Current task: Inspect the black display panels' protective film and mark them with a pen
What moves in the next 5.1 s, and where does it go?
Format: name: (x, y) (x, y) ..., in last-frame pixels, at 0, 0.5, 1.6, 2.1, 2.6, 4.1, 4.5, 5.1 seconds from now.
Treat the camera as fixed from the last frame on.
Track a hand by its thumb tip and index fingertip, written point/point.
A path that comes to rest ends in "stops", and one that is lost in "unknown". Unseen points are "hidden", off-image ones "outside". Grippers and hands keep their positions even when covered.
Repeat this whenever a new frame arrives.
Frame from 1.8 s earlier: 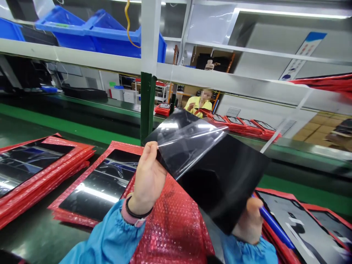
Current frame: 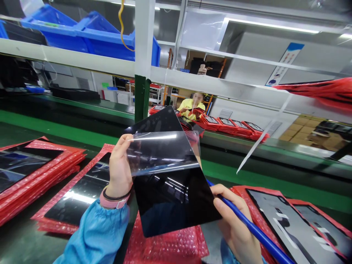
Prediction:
black display panel with protective film: (168, 172) (180, 192) (188, 191) (208, 201) (212, 204) (206, 204) stops
blue pen: (252, 226) (248, 235) (249, 239) (283, 222) (258, 201) (268, 206) (268, 206) (264, 199)
left hand: (132, 137)/(132, 140) (145, 150)/(154, 158) (163, 171)/(171, 175) (179, 196)/(152, 158) (196, 218)/(177, 168) (177, 168)/(187, 156) (184, 175)/(184, 149) (186, 190)/(184, 145)
right hand: (214, 197)/(207, 191) (203, 194)/(199, 188) (208, 205)/(226, 208) (235, 195)/(253, 209) (235, 183)/(248, 186) (236, 176)/(247, 176) (236, 179)/(245, 177) (233, 177)/(242, 176)

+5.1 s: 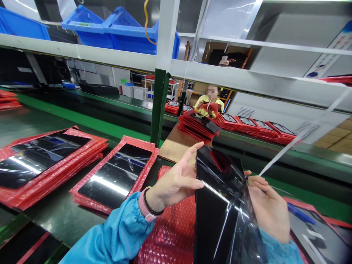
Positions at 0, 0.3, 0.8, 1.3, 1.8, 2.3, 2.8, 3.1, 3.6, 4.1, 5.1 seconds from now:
black display panel with protective film: (224, 205) (225, 209) (186, 220) (175, 224) (175, 224) (174, 225) (140, 197) (116, 180) (117, 178) stops
blue pen: (297, 213) (284, 203) (226, 193) (229, 198) (229, 215) (208, 229) (238, 235) (224, 225) (218, 229) (222, 226) (235, 231)
red bubble wrap sleeve: (172, 224) (172, 224) (172, 224) (172, 224) (175, 234) (174, 235) (139, 203) (116, 184) (117, 180) stops
left hand: (206, 189)/(203, 142) (205, 179)/(204, 144) (179, 186)/(174, 160) (168, 187)/(166, 170) (153, 209)/(153, 203) (163, 199)/(159, 195) (134, 172)/(137, 163) (114, 161)/(115, 158) (112, 157)/(110, 149) (157, 194)/(158, 185) (181, 202)/(181, 189)
right hand: (257, 183)/(269, 182) (247, 177)/(258, 173) (216, 184)/(219, 178) (220, 188)/(215, 183) (219, 197)/(222, 191) (194, 213)/(192, 201) (217, 204)/(205, 205) (211, 205)/(202, 211) (193, 215)/(201, 229) (199, 209)/(204, 223) (217, 207)/(214, 216)

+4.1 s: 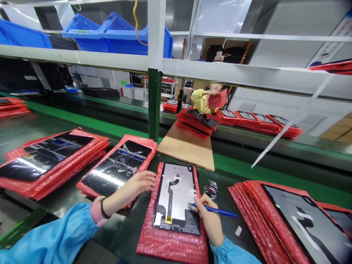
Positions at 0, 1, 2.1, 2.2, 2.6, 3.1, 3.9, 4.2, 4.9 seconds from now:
black display panel with protective film: (177, 197) (182, 198) (210, 152) (210, 150) (219, 147) (213, 147) (174, 128) (181, 129) (186, 144)
blue pen: (216, 210) (227, 213) (259, 188) (258, 189) (260, 193) (271, 200) (223, 182) (232, 192) (256, 209)
left hand: (154, 183)/(156, 176) (177, 189)/(177, 179) (202, 176)/(212, 171) (210, 195)/(212, 191) (195, 151)/(198, 154) (175, 132)/(174, 132) (153, 141)/(157, 143) (150, 131)/(152, 132) (151, 128)/(151, 128)
right hand: (195, 196)/(200, 209) (210, 193)/(208, 202) (241, 170)/(227, 159) (241, 171)/(225, 158) (244, 176)/(233, 157) (257, 177)/(238, 160) (203, 169)/(226, 149) (207, 174)/(226, 149) (220, 180)/(226, 165)

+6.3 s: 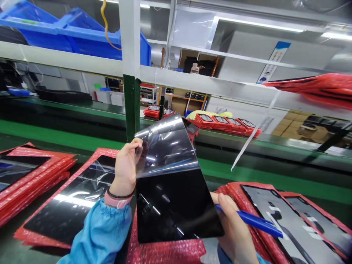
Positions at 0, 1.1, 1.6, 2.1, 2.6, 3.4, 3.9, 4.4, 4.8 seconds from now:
black display panel with protective film: (172, 182) (179, 201) (180, 198) (182, 189) (199, 194) (214, 201) (210, 205) (198, 205) (200, 202)
blue pen: (252, 221) (253, 230) (236, 235) (225, 219) (273, 223) (252, 197) (257, 195) (253, 193) (250, 192)
left hand: (139, 144)/(137, 148) (147, 150)/(153, 159) (146, 153)/(154, 163) (151, 165)/(159, 169) (168, 184)/(178, 194) (195, 220)/(183, 177) (187, 222)/(192, 192) (188, 227)/(196, 178) (187, 216)/(184, 170)
right hand: (216, 192)/(214, 221) (210, 192)/(200, 187) (191, 211)/(193, 187) (189, 213)/(214, 197) (229, 198)/(232, 202) (230, 179)/(242, 178) (231, 186)/(248, 183) unknown

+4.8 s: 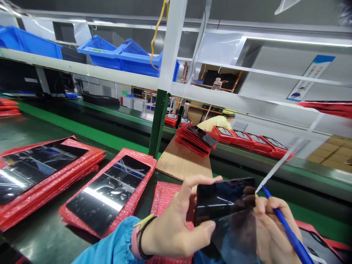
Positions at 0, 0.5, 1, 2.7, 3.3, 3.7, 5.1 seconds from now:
black display panel with protective film: (227, 222) (222, 227) (219, 226) (227, 226) (238, 230) (243, 231) (205, 228)
blue pen: (287, 226) (270, 216) (284, 226) (296, 226) (298, 223) (301, 225) (276, 198)
left hand: (215, 234)/(217, 185) (201, 190)/(205, 176) (194, 170)/(197, 166) (168, 212)/(209, 188) (217, 245)/(242, 217) (221, 246)/(248, 226) (189, 177)/(193, 172)
right hand: (256, 209)/(269, 208) (244, 199)/(252, 200) (247, 204)/(255, 202) (260, 221)/(289, 217) (268, 224)/(302, 226) (273, 227)/(305, 228) (261, 185)/(257, 184)

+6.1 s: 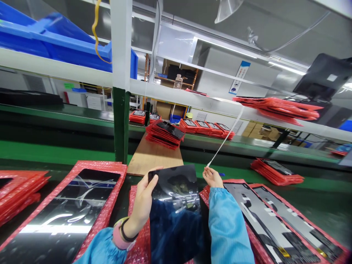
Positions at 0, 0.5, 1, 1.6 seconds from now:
blue pen: (222, 175) hidden hidden (217, 166)

